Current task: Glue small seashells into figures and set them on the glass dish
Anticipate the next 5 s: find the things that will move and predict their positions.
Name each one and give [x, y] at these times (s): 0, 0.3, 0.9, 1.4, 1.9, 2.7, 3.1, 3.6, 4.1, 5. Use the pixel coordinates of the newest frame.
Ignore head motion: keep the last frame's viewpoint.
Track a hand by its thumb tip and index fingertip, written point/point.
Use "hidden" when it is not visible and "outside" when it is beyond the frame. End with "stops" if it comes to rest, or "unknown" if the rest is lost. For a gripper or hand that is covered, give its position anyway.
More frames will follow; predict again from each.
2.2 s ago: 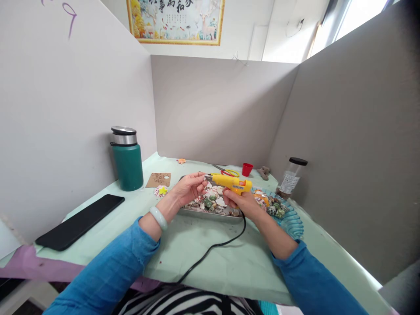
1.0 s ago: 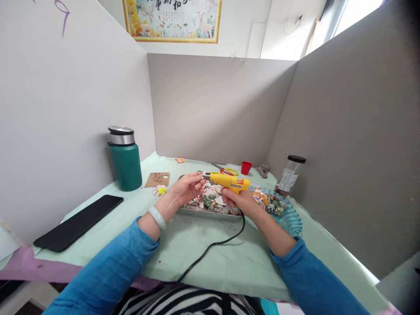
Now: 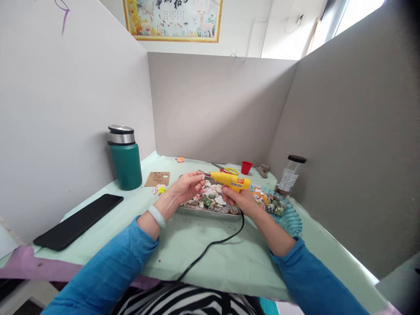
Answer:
yellow hot glue gun: [232, 181] [231, 182] [233, 181] [233, 181] [233, 182] [232, 182] [232, 182] [221, 186] [219, 189] [211, 198]
small white seashell: [203, 176] [203, 175] [203, 175] [204, 175] [203, 175] [203, 174] [203, 174] [197, 170] [197, 170] [204, 174]
green seashell figure: [207, 202] [207, 202] [207, 202] [207, 202] [207, 202] [207, 202] [207, 202] [207, 202] [211, 193] [220, 174]
left hand: [204, 177]/[205, 176] [204, 176]/[204, 176] [204, 177]/[204, 177] [204, 177]/[204, 176] [205, 177]/[204, 176] [203, 177]/[205, 175] [203, 177]/[205, 175] [198, 171]/[197, 170] [199, 171]/[197, 171] [206, 175]/[204, 175]
right hand: [222, 188]/[226, 198] [222, 189]/[226, 199] [223, 188]/[226, 197] [223, 187]/[225, 195] [223, 188]/[224, 194] [223, 189]/[225, 196] [222, 189]/[223, 195] [218, 192]/[222, 186] [201, 197]/[206, 195] [217, 177]/[217, 175]

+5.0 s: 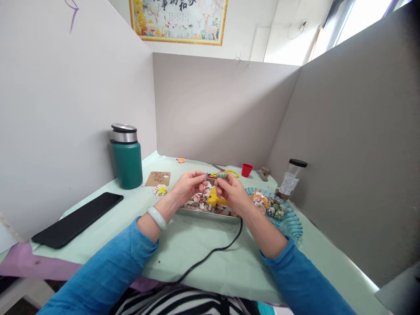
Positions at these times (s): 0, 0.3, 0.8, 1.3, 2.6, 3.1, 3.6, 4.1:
green seashell figure: [222, 176] [224, 180] [224, 181] [223, 182] [222, 188] [222, 186] [223, 188] [206, 176]
left hand: [207, 176]/[206, 176] [210, 178]/[207, 179] [210, 178]/[210, 177] [214, 179]/[210, 182] [216, 186]/[219, 188] [216, 183]/[217, 183] [223, 189]/[222, 183] [204, 177]/[203, 172]
right hand: [218, 179]/[219, 177] [225, 174]/[220, 176] [227, 173]/[217, 178] [226, 173]/[216, 180] [225, 173]/[216, 189] [225, 172]/[225, 196] [225, 173]/[217, 191] [215, 202]/[220, 197]

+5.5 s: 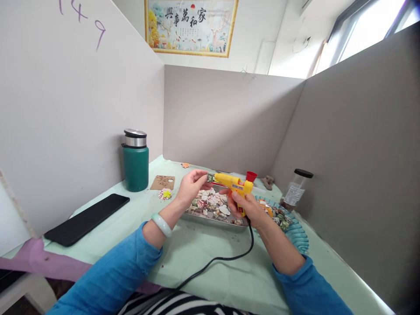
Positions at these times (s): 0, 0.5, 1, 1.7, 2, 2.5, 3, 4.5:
right hand: [233, 193]/[222, 194] [233, 193]/[223, 196] [234, 192]/[224, 196] [232, 194]/[224, 197] [229, 195]/[223, 200] stops

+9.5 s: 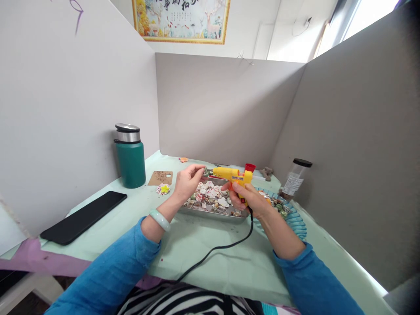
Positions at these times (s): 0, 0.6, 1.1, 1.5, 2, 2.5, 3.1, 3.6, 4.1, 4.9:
yellow hot glue gun: [236, 178] [227, 183] [216, 201] stops
green seashell figure: [207, 172] [200, 167] [213, 178] [218, 184] stops
left hand: [204, 170]/[206, 168] [199, 164]/[198, 165] [211, 174]/[212, 174] [218, 180]/[218, 180] [214, 183]/[214, 181] [211, 185]/[211, 186] [214, 180]/[214, 182] [223, 186]/[223, 179] [221, 187]/[221, 175] [222, 186]/[221, 178]
right hand: [232, 183]/[224, 190] [222, 190]/[228, 197] [219, 198]/[221, 196] [220, 189]/[218, 183] [221, 189]/[218, 179] [219, 191]/[218, 182] [220, 190]/[220, 181] [220, 189]/[222, 179] [226, 184]/[222, 184] [226, 185]/[222, 185]

